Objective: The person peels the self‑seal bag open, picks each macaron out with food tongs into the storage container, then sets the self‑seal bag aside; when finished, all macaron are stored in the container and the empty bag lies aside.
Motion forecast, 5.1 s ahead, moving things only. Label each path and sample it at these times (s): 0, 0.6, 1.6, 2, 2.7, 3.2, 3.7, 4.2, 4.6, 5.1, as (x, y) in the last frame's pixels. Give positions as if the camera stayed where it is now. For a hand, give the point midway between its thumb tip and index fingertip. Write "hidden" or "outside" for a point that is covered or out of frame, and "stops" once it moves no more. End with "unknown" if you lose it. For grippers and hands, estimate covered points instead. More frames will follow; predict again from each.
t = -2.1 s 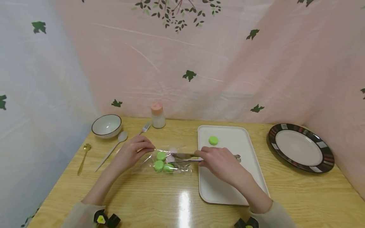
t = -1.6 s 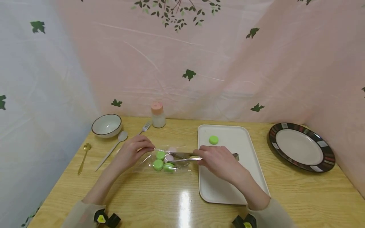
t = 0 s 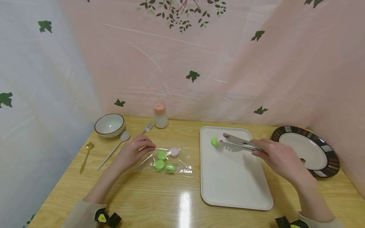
metal food tongs: (255, 148) (263, 147) (262, 148) (263, 148) (263, 148) (265, 145) (232, 144) (219, 153) (209, 154) (200, 150)
pink macaron: (222, 139) (233, 140) stops
right hand: (250, 150) (261, 149) (261, 150) (261, 151) (260, 151) (261, 148) (232, 146) (219, 157) (209, 159) (202, 157)

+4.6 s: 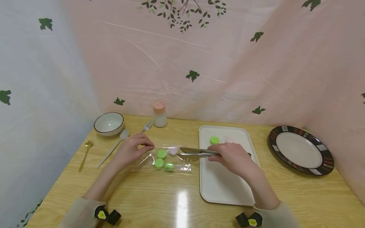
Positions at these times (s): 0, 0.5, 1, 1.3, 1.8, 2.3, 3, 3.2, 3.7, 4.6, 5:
metal food tongs: (208, 153) (200, 149) (198, 150) (197, 150) (197, 150) (202, 150) (248, 154) (250, 154) (246, 157) stops
pink macaron: (173, 151) (173, 151) (173, 151) (173, 150) (173, 151) (176, 150) (217, 148) (218, 149) (217, 153) stops
right hand: (209, 157) (202, 156) (199, 156) (199, 157) (199, 157) (203, 156) (246, 157) (248, 158) (245, 161) stops

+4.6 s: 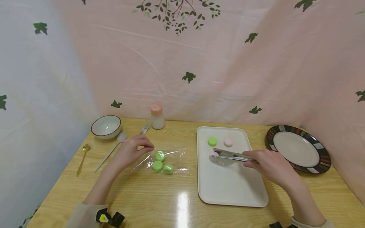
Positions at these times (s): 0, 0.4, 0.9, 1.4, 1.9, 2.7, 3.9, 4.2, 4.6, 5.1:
metal food tongs: (244, 158) (243, 158) (244, 158) (244, 155) (216, 152) (202, 155) (197, 159) stops
right hand: (243, 161) (243, 161) (243, 161) (243, 160) (217, 156) (202, 159) (197, 162) stops

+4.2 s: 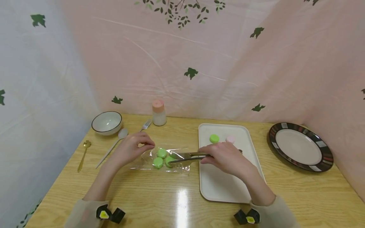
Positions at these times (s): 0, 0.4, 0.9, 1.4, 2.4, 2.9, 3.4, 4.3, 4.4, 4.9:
metal food tongs: (199, 156) (198, 157) (197, 157) (197, 157) (197, 158) (226, 152) (263, 153) (267, 156) stops
green macaron: (169, 161) (170, 162) (170, 161) (170, 161) (170, 161) (197, 151) (230, 146) (234, 152) stops
right hand: (200, 159) (199, 159) (200, 161) (200, 161) (200, 162) (227, 157) (261, 156) (266, 159) stops

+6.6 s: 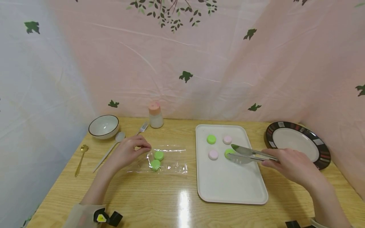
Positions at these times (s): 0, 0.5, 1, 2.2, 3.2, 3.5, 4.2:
metal food tongs: (262, 156) (266, 153) (251, 151) (184, 153) (182, 154) (182, 155) (186, 155)
right hand: (261, 159) (264, 156) (250, 155) (189, 159) (184, 159) (185, 160) (190, 162)

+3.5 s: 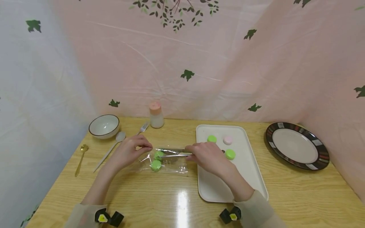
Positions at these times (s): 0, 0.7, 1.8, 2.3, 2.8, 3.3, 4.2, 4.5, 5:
metal food tongs: (185, 153) (188, 153) (189, 154) (190, 154) (209, 153) (241, 157) (250, 169) stops
green macaron: (159, 155) (162, 156) (163, 157) (164, 157) (179, 155) (209, 154) (216, 170) stops
right hand: (188, 158) (193, 159) (193, 160) (194, 160) (211, 158) (242, 162) (251, 173) stops

